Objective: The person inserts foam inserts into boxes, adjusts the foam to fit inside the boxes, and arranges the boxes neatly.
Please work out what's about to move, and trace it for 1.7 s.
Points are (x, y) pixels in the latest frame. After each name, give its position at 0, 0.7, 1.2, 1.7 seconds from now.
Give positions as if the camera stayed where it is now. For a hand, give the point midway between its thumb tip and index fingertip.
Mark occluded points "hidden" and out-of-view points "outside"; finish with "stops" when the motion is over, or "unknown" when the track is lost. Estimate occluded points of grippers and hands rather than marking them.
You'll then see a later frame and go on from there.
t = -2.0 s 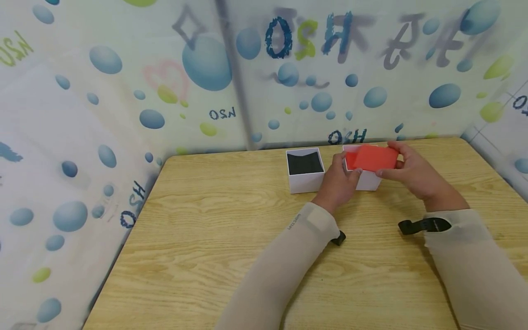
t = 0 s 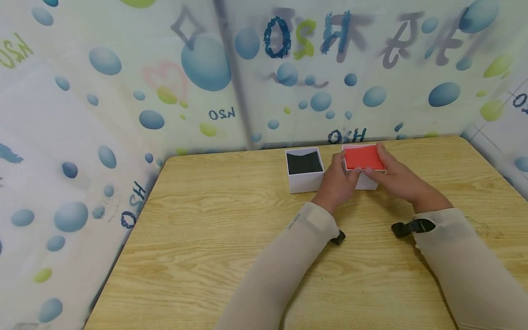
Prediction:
right hand: (367, 155) (356, 173) stops

